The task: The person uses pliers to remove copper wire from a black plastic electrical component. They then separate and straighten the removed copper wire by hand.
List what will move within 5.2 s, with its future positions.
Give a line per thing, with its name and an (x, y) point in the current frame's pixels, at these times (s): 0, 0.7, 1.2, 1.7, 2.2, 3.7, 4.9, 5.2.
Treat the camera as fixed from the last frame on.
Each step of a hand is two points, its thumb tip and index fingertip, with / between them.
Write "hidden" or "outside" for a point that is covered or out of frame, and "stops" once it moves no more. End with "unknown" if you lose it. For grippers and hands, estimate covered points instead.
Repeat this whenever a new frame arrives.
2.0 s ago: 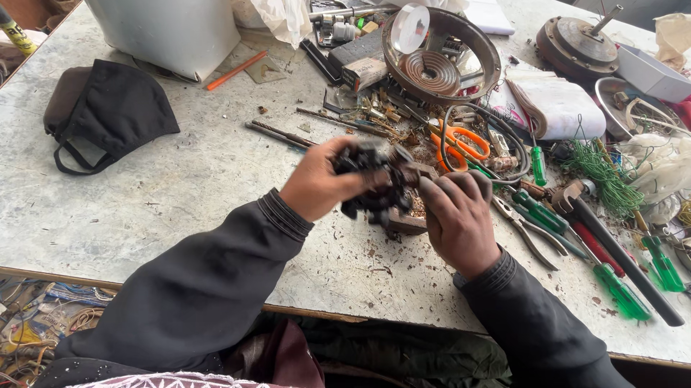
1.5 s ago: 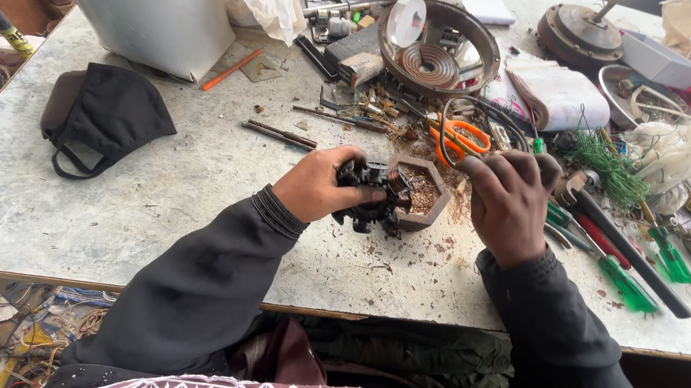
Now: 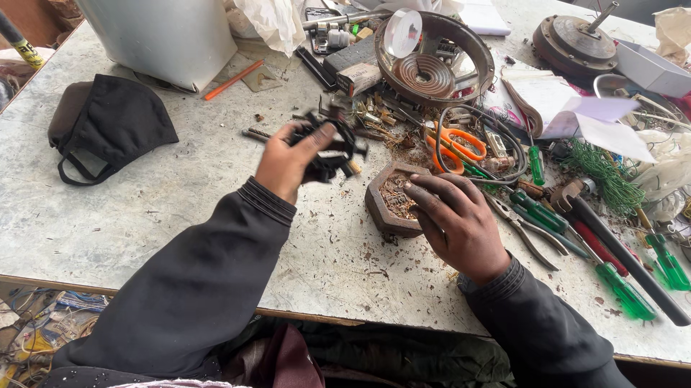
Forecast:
black plastic stator with radial poles: (328, 147) (371, 211) (360, 178) (376, 213) (354, 201) (361, 187) (377, 207) (363, 176)
left hand: (325, 130)/(322, 132) (381, 202)/(384, 195) (368, 180)/(356, 158) (379, 217)/(382, 197) (365, 205)/(361, 183) (369, 185)/(359, 171) (380, 198)/(384, 184) (365, 173)/(362, 161)
right hand: (414, 211)/(407, 187) (430, 200)/(411, 185) (424, 204)/(424, 193) (420, 208)/(414, 191) (465, 188)/(467, 174) (438, 199)/(433, 192) (424, 196)/(415, 184) (423, 199)/(415, 185)

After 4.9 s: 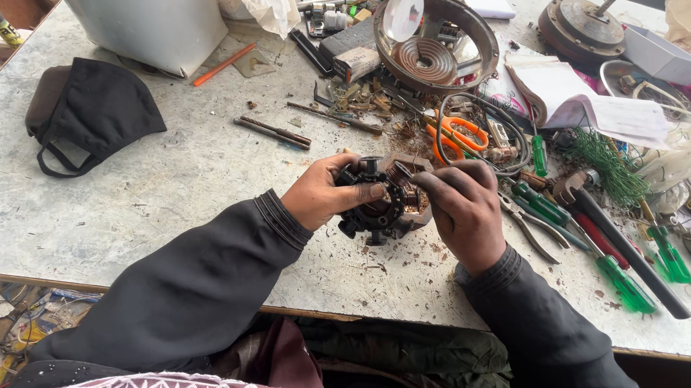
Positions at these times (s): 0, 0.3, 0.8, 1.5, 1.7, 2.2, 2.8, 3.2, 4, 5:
black plastic stator with radial poles: (376, 200) (359, 168) (355, 195) (335, 141) (327, 144) (334, 152) (341, 159) stops
tangled bundle of copper wire: hidden hidden hidden hidden hidden hidden hidden hidden (470, 50) outside
left hand: (379, 191)/(383, 175) (363, 164)/(360, 151) (363, 203)/(359, 170) (342, 148)/(321, 120) (337, 143)/(321, 123) (343, 137)/(326, 137) (332, 179)/(309, 133) (190, 278)/(203, 234) outside/(39, 269) unknown
right hand: (425, 188)/(416, 175) (424, 191)/(415, 177) (450, 183)/(435, 170) (447, 181)/(437, 168) (457, 179)/(453, 156) (525, 106)/(527, 94) (498, 79)/(491, 62) (493, 84)/(492, 75) (474, 69)/(469, 62) outside

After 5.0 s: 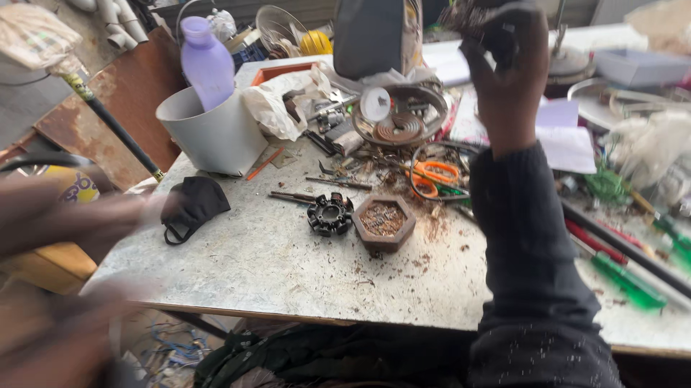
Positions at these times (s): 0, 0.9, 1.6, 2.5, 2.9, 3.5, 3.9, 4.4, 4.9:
tangled bundle of copper wire: (471, 18) (313, 107) (339, 111) (325, 77) (339, 74) (339, 75) (335, 71) (335, 81) (340, 88)
left hand: (152, 259)/(75, 145) (307, 129)/(295, 89) (309, 136)/(318, 97) (327, 94)/(299, 69) (339, 107)/(321, 82) (336, 106)/(327, 71) (325, 97)/(312, 71) (324, 99)/(314, 80) (325, 129)/(317, 65)
right hand: (464, 48)/(495, 29) (409, 108)/(402, 101) (364, 85)/(364, 81) (354, 95)/(348, 93) (370, 86)/(360, 60) (354, 101)/(358, 60) (361, 95)/(351, 70) (362, 101)/(340, 104) (357, 115)/(352, 99)

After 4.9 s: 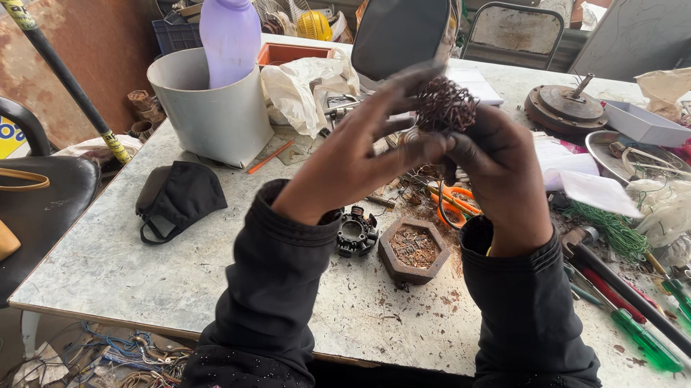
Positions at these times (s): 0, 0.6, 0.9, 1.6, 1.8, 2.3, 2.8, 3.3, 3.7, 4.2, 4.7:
tangled bundle of copper wire: (445, 106) (444, 96) (453, 108) (421, 121) (417, 128) (426, 114) (423, 116) (426, 115) (434, 119) (434, 121) (440, 131)
left hand: (431, 151)/(436, 76) (434, 119)/(442, 90) (449, 140)/(462, 83) (420, 139)/(431, 75) (422, 155)/(433, 97) (428, 128)/(431, 97) (430, 144)/(431, 93) (437, 145)/(436, 94) (441, 139)/(442, 98) (441, 138)/(443, 97) (456, 152)/(449, 115)
right hand: (448, 137)/(440, 117) (463, 132)/(443, 92) (459, 129)/(445, 88) (413, 151)/(449, 91) (413, 157)/(431, 100) (439, 131)/(461, 118) (445, 128)/(464, 124) (450, 125)/(473, 89) (467, 119)/(476, 118) (455, 134)/(484, 93) (490, 126)/(528, 106)

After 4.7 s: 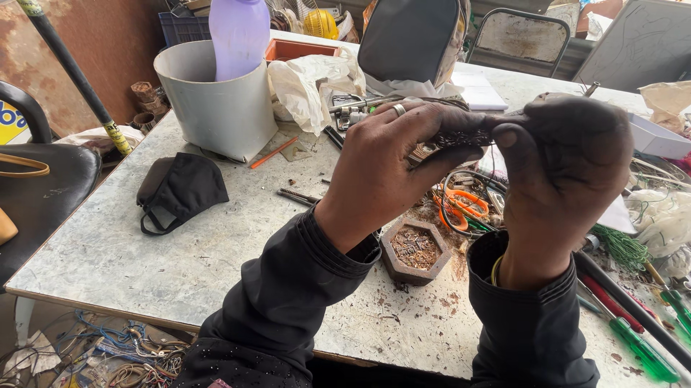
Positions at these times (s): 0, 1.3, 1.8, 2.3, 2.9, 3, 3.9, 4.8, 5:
tangled bundle of copper wire: (458, 135) (471, 116) (483, 110) (450, 140) (472, 121) (466, 122) (462, 150) (426, 102) (394, 78)
left hand: (472, 157)/(468, 120) (456, 134)/(457, 110) (483, 155)/(476, 92) (433, 176)/(441, 114) (461, 145)/(448, 143) (464, 143)/(447, 149) (454, 174)/(449, 131) (442, 131)/(429, 80) (415, 116)/(384, 66)
right hand: (508, 132)/(548, 114) (481, 145)/(476, 124) (499, 137)/(501, 103) (467, 169)/(476, 133) (457, 159)/(453, 131) (462, 170)/(458, 124) (513, 167)/(474, 132) (442, 171)/(440, 129) (412, 191)/(402, 166)

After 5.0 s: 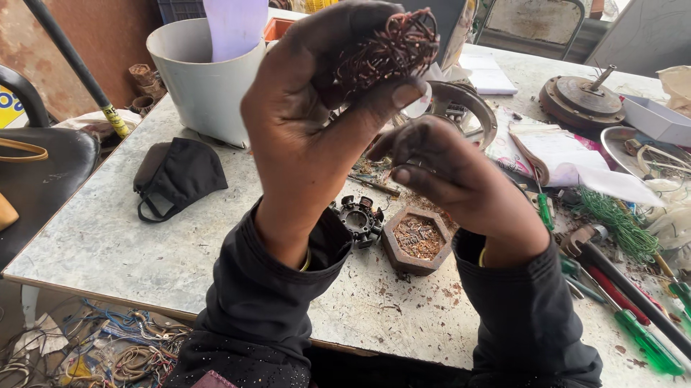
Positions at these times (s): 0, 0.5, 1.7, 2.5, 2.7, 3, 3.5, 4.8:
tangled bundle of copper wire: (387, 56) (384, 93) (458, 110) (419, 121) (429, 129) (445, 127) (429, 171) (474, 118)
left hand: (408, 96)/(373, 42) (405, 128)/(397, 76) (447, 159)/(452, 96) (462, 162)/(439, 114) (478, 156)/(449, 117) (461, 154)/(447, 114) (431, 186)/(448, 147) (462, 142)/(452, 102)
right hand: (409, 177)/(398, 152) (522, 125)/(520, 118) (509, 115)/(504, 87) (440, 208)/(483, 88) (438, 155)/(480, 89) (467, 145)/(483, 120) (472, 174)/(481, 144) (530, 130)/(543, 118)

